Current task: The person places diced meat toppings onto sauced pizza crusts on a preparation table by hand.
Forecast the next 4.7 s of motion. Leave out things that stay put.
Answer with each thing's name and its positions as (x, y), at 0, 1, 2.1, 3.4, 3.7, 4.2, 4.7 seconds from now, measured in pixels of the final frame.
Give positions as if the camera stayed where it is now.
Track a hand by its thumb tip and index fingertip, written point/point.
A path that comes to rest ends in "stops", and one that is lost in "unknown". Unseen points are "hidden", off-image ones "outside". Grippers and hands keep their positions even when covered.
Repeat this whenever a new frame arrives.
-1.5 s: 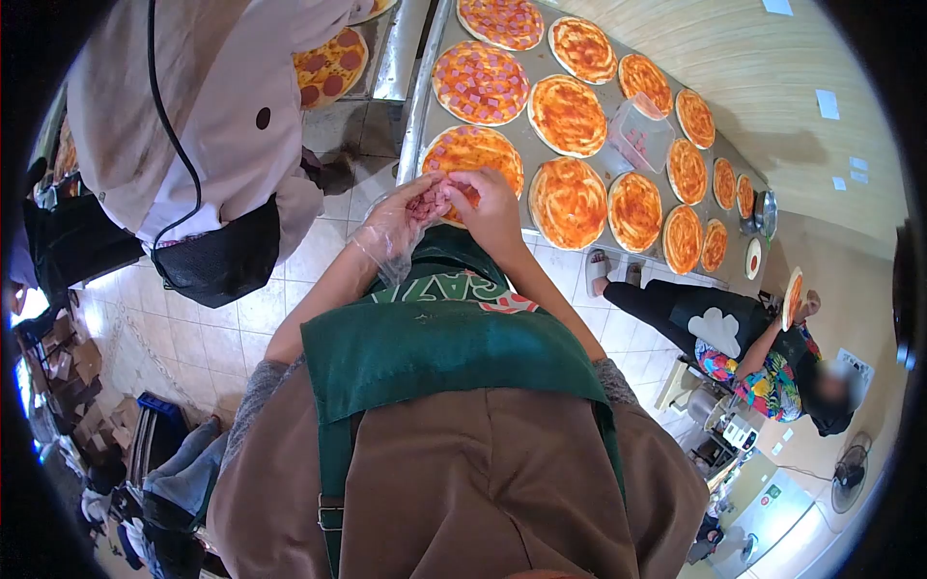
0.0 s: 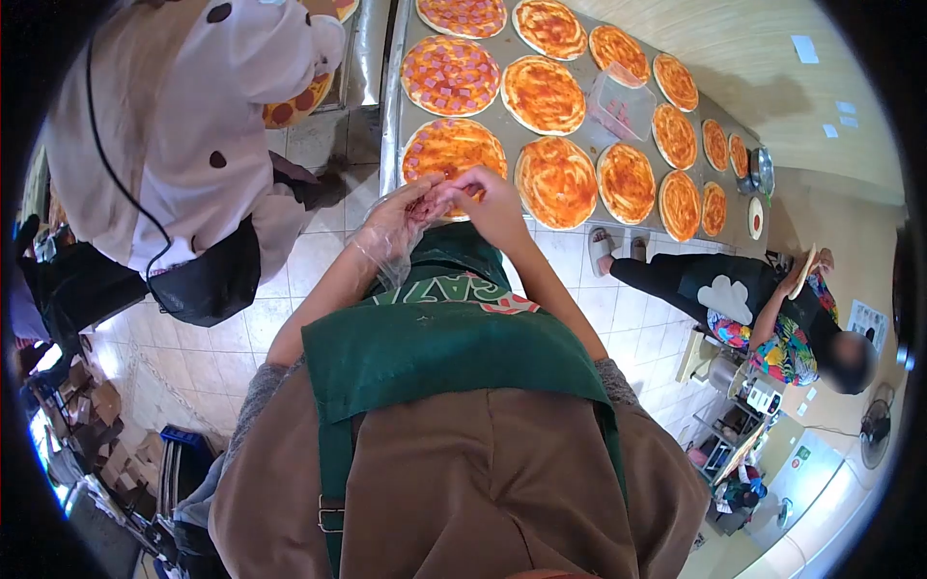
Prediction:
handful of diced pink meat: (426, 207) (396, 204) (431, 195) (413, 196) (404, 194) (403, 186) (398, 184)
left hand: (423, 180)/(439, 178) (399, 176)/(416, 173) (422, 168)/(451, 165) (404, 174)/(427, 170) (396, 172)/(420, 166) (393, 165)/(418, 160) (389, 163)/(412, 158)
right hand: (451, 194)/(460, 190) (488, 206)/(488, 200) (446, 199)/(448, 185) (495, 196)/(498, 189) (504, 186)/(507, 180) (501, 184)/(503, 180) (499, 178)/(505, 176)

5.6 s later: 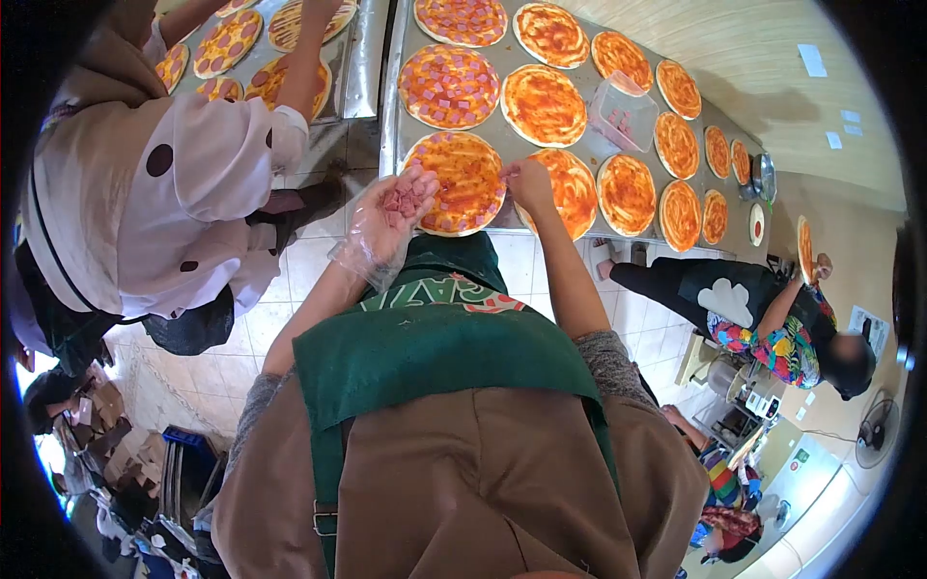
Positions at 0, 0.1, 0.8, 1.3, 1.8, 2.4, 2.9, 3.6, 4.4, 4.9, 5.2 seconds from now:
right hand: (505, 177)/(504, 172) (505, 175)/(504, 172) (441, 193)/(442, 185) (497, 163)/(500, 160) (500, 157)/(502, 157) (497, 158)/(503, 155) (501, 164)/(509, 162) (481, 144)/(492, 145) (430, 183)/(431, 174) (484, 132)/(484, 133) (460, 136)/(467, 132)

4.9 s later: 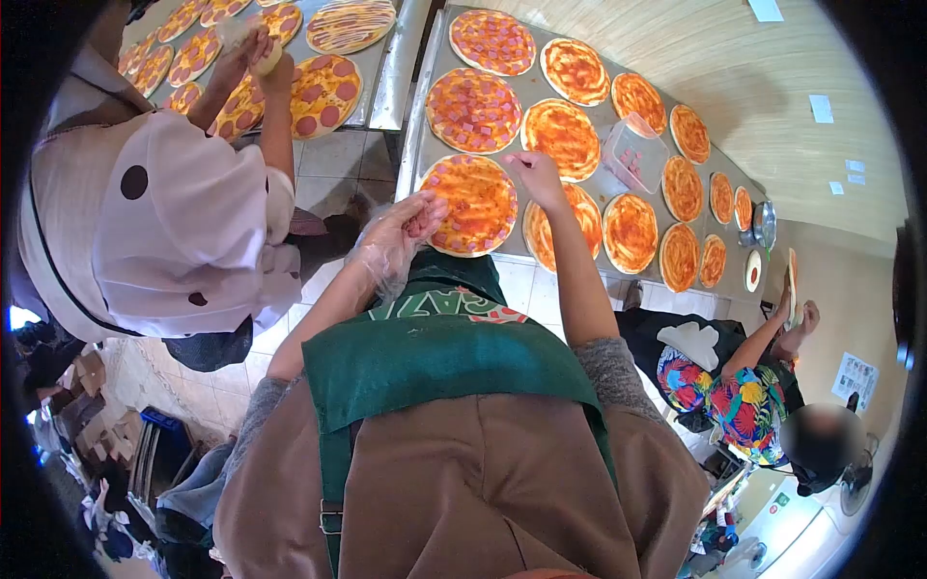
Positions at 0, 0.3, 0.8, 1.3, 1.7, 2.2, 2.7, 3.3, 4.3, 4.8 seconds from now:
handful of diced pink meat: (422, 221) (416, 223) (407, 219) (408, 220) (402, 221) (404, 223) (410, 228) (423, 229) (429, 230) (408, 223)
left hand: (420, 200)/(433, 195) (412, 202)/(427, 198) (398, 198)/(414, 194) (399, 199)/(416, 197) (393, 201)/(408, 197) (397, 200)/(415, 198) (400, 201)/(427, 201) (414, 209)/(433, 208) (427, 211)/(441, 208) (402, 204)/(418, 201)
right hand: (504, 160)/(504, 161) (480, 161)/(487, 157) (503, 160)/(500, 164) (510, 146)/(516, 152) (500, 142)/(501, 152) (501, 172)/(510, 175) (463, 180)/(469, 176) (442, 215)/(435, 207) (471, 215)/(465, 206) (467, 239)/(469, 234)

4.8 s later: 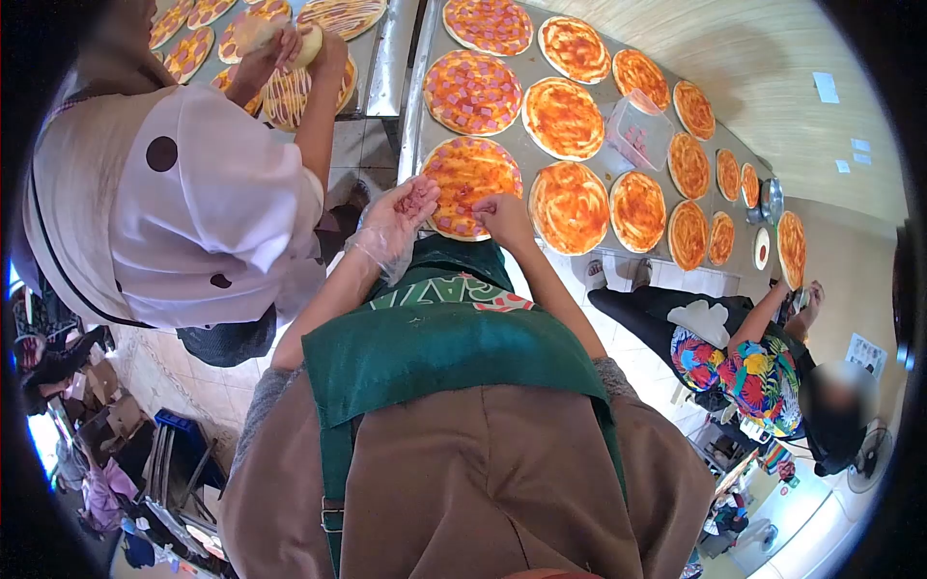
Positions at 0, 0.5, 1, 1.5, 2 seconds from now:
right hand: (474, 218)/(476, 213) (466, 208)/(476, 203) (493, 206)/(490, 199) (493, 213)/(499, 214) (513, 201)/(511, 197)

